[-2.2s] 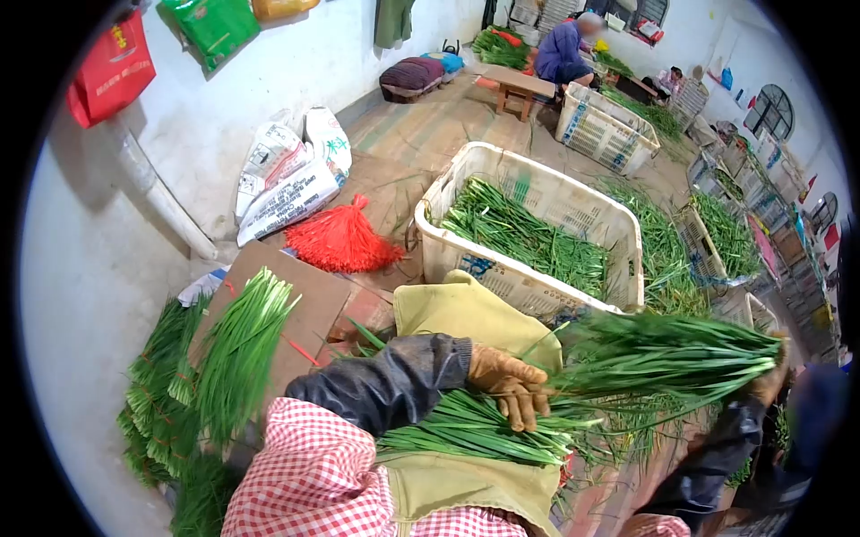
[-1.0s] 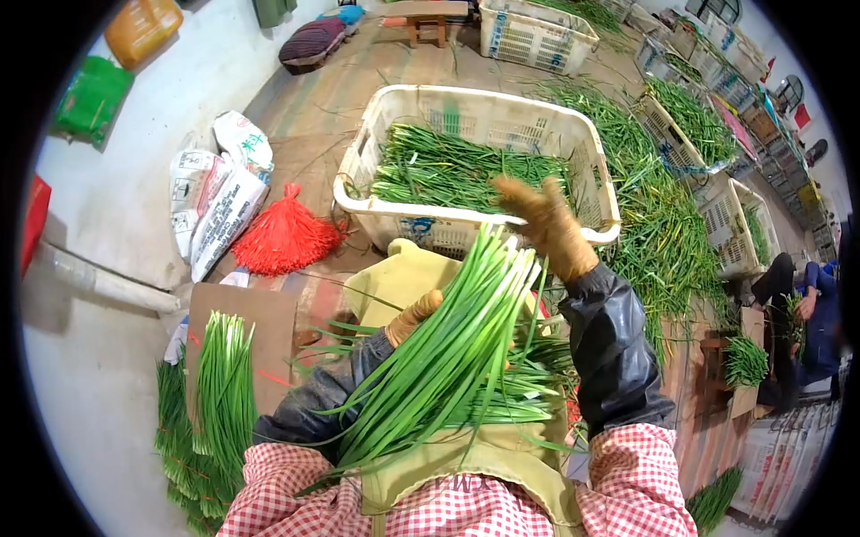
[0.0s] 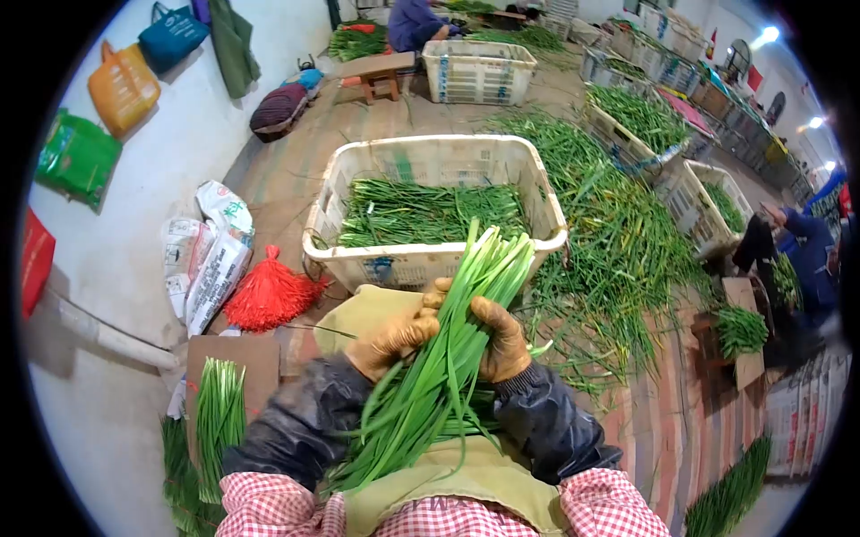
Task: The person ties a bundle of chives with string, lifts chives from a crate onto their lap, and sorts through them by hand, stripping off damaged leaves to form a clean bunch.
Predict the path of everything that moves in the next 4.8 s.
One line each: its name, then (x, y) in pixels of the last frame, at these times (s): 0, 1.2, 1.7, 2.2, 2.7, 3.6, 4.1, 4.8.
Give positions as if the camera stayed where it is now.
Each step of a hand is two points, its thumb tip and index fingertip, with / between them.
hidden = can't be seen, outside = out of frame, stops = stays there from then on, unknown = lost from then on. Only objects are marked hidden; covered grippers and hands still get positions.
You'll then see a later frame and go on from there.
thick bunch of cleaned chives: (443, 349) (405, 352) (461, 360) (438, 332) (394, 401) (158, 442) (225, 426) (238, 393)
left hand: (442, 328)/(450, 295) (441, 374)/(490, 362) (470, 381)/(499, 375) (429, 352)/(473, 356) (427, 344)/(447, 293) (170, 412)/(155, 384) (212, 405)/(195, 380) (396, 341)/(402, 319)
right hand: (489, 300)/(441, 281) (489, 242)/(442, 231) (491, 263)/(484, 257) (647, 230)/(641, 230) (495, 258)/(486, 236) (438, 266)/(436, 263) (547, 314)/(541, 316) (536, 311)/(543, 321)

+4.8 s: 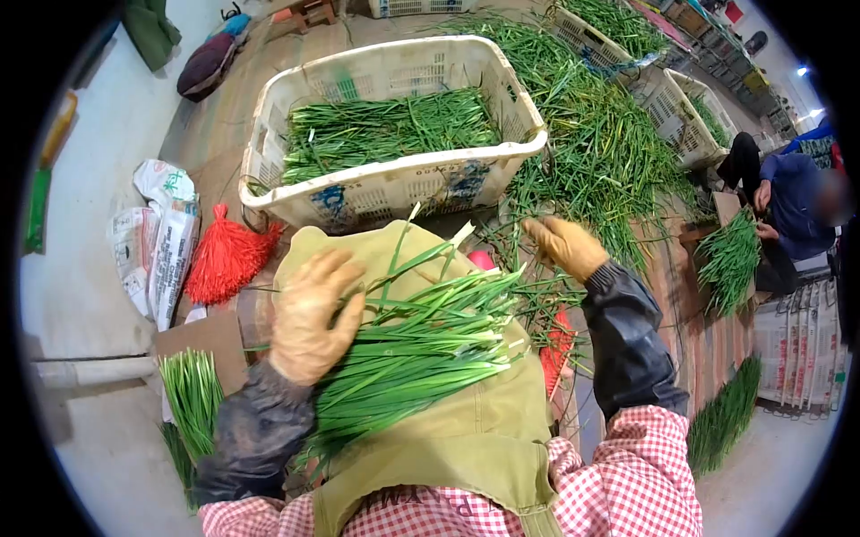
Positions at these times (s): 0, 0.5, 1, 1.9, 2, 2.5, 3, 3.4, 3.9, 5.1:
bunch of sorted chives: hidden (516, 256) (344, 209) (266, 186) (323, 192) (394, 278) (451, 243) (479, 229) (254, 157) (334, 196)
left hand: (356, 297)/(358, 268) (521, 274)/(519, 246) (397, 215)/(406, 191) (302, 182)/(297, 145) (350, 203)/(354, 175) (404, 287)/(400, 270) (480, 253)/(482, 232) (501, 244)/(487, 248) (187, 14)/outside (352, 193)/(388, 176)
right hand: (525, 229)/(532, 240) (566, 208)/(540, 220) (505, 253)/(503, 235) (537, 253)/(531, 253) (518, 276)/(512, 282) (484, 242)/(493, 257) (503, 190)/(506, 194) (523, 216)/(510, 217) (505, 290)/(509, 281) (506, 263)/(498, 238)

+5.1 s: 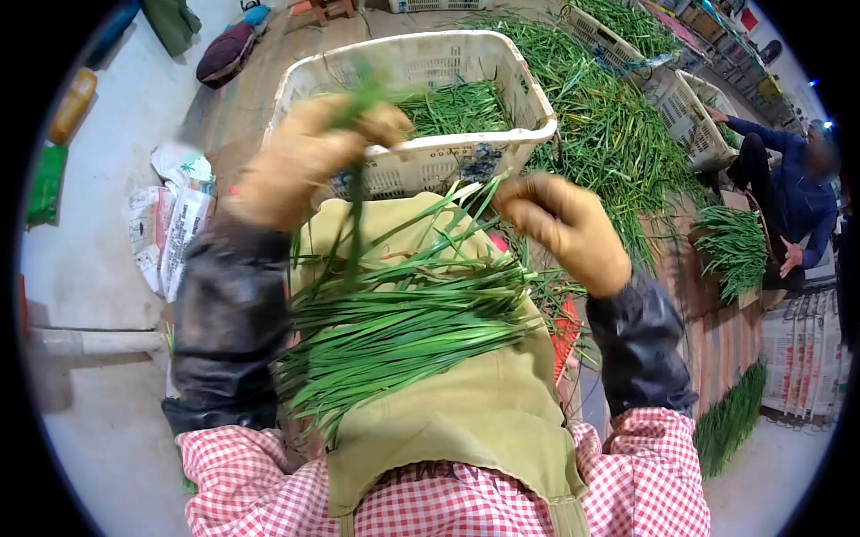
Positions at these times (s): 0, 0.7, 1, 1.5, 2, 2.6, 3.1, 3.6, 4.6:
bunch of sorted chives: (355, 141) (398, 221) (399, 209) (416, 210) (388, 221) (367, 219) (353, 214) (372, 237) (333, 219)
left hand: (371, 135)/(403, 129) (445, 242)/(449, 232) (431, 213)/(436, 218) (460, 230)/(448, 146) (416, 233)/(413, 212) (389, 217)/(390, 207) (369, 211)/(367, 204) (390, 254)/(397, 216) (370, 199)/(378, 187)
right hand: (509, 217)/(504, 197) (511, 251)/(517, 243) (502, 217)/(504, 193) (479, 150)/(465, 158) (520, 262)/(519, 256) (452, 220)/(453, 205) (549, 227)/(546, 230) (515, 243)/(512, 245) (572, 215)/(567, 208)

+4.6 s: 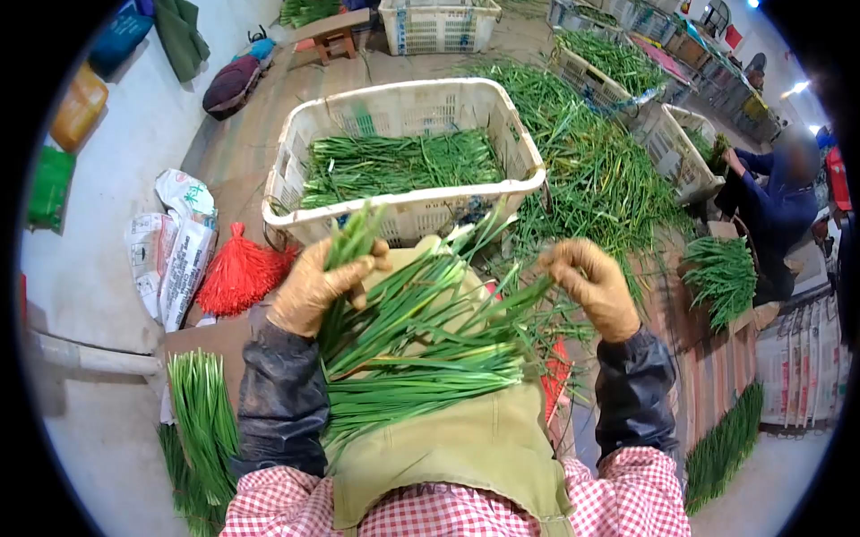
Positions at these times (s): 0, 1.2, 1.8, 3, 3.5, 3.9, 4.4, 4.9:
bunch of sorted chives: (339, 275) (285, 272) (488, 280) (364, 246) (394, 341) (398, 331) (395, 325) (415, 320)
left hand: (373, 260)/(379, 246) (240, 155)/(286, 133) (518, 300)/(516, 289) (377, 165)/(411, 153) (409, 366)/(425, 340) (426, 345)/(429, 337) (424, 342)/(431, 328) (438, 335)/(445, 330)
right hand: (554, 269)/(550, 263) (536, 320)/(533, 317) (586, 244)/(573, 256) (508, 343)/(505, 337) (542, 296)/(533, 299) (512, 344)/(511, 333) (511, 343)/(506, 335) (595, 274)/(601, 265)

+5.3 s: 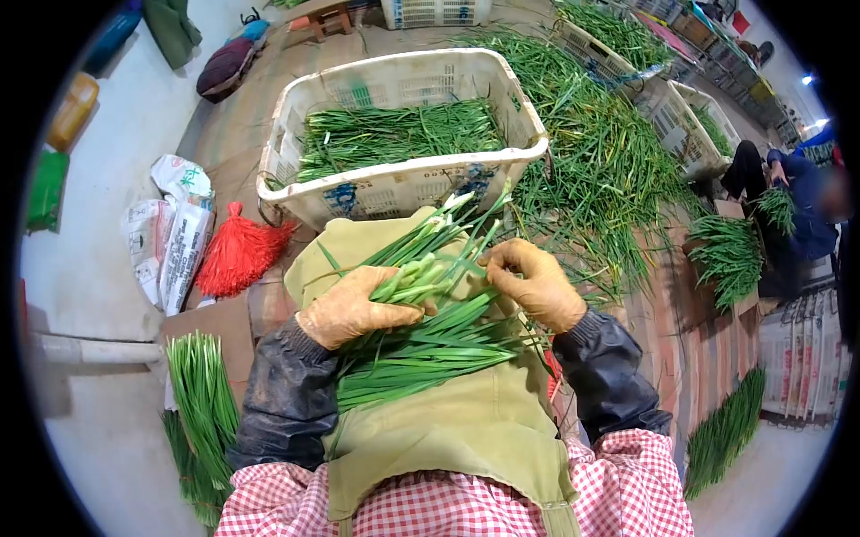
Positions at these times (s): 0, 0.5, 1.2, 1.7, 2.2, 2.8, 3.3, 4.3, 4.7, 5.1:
bunch of sorted chives: (392, 298) (425, 295) (438, 266) (394, 261) (407, 272) (456, 275) (428, 260) (349, 270) (404, 275) (370, 245)
left hand: (421, 315)/(432, 301) (453, 315)/(467, 299) (475, 268)/(481, 216) (436, 241)/(442, 227) (448, 259)/(456, 241) (495, 282)/(503, 251) (472, 261)/(473, 252) (386, 267)/(398, 233) (415, 286)/(411, 268) (389, 250)/(392, 237)
right hand: (490, 269)/(492, 270) (551, 191)/(530, 197) (479, 255)/(472, 255) (607, 214)/(631, 195) (551, 258)/(544, 261) (511, 220)/(496, 211) (517, 233)/(511, 238) (511, 321)/(515, 312) (524, 329)/(523, 327) (566, 248)/(569, 245)

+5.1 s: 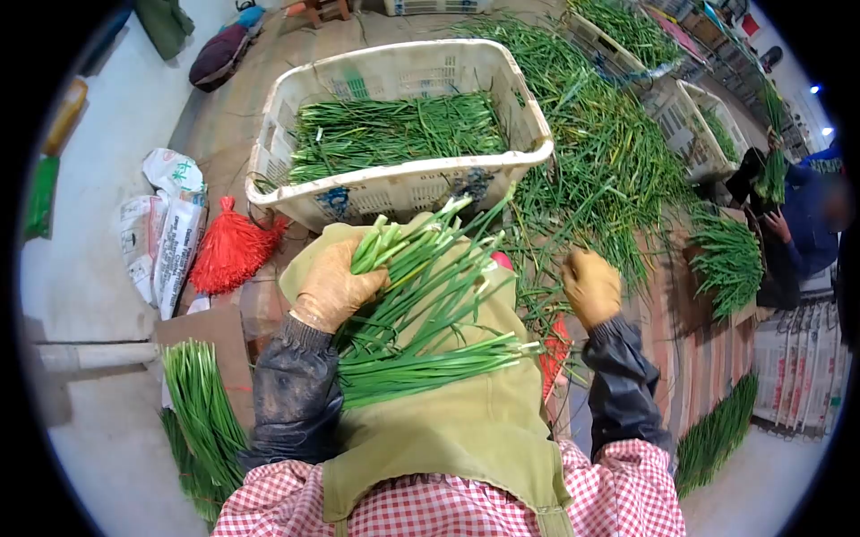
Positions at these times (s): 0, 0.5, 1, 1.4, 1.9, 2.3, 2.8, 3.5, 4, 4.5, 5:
bunch of sorted chives: (363, 266) (349, 270) (358, 272) (352, 276) (417, 284) (393, 253) (284, 266) (313, 270) (467, 324) (405, 321) (412, 326)
left hand: (383, 272)/(385, 257) (371, 277)/(372, 247) (380, 276)/(381, 249) (377, 276)/(380, 250) (465, 294)/(473, 249) (435, 241)/(435, 208) (298, 198)/(303, 181) (349, 245)/(348, 212) (489, 349)/(507, 303) (437, 326)/(473, 273) (447, 335)/(465, 298)
right hand: (567, 265)/(571, 260) (536, 286)/(536, 296) (514, 343)/(512, 337) (523, 332)/(521, 328) (522, 277)/(519, 269) (543, 254)/(542, 259) (727, 205)/(707, 207) (529, 312)/(545, 311) (536, 309)/(539, 300) (560, 330)/(560, 320) (528, 341)/(527, 341)

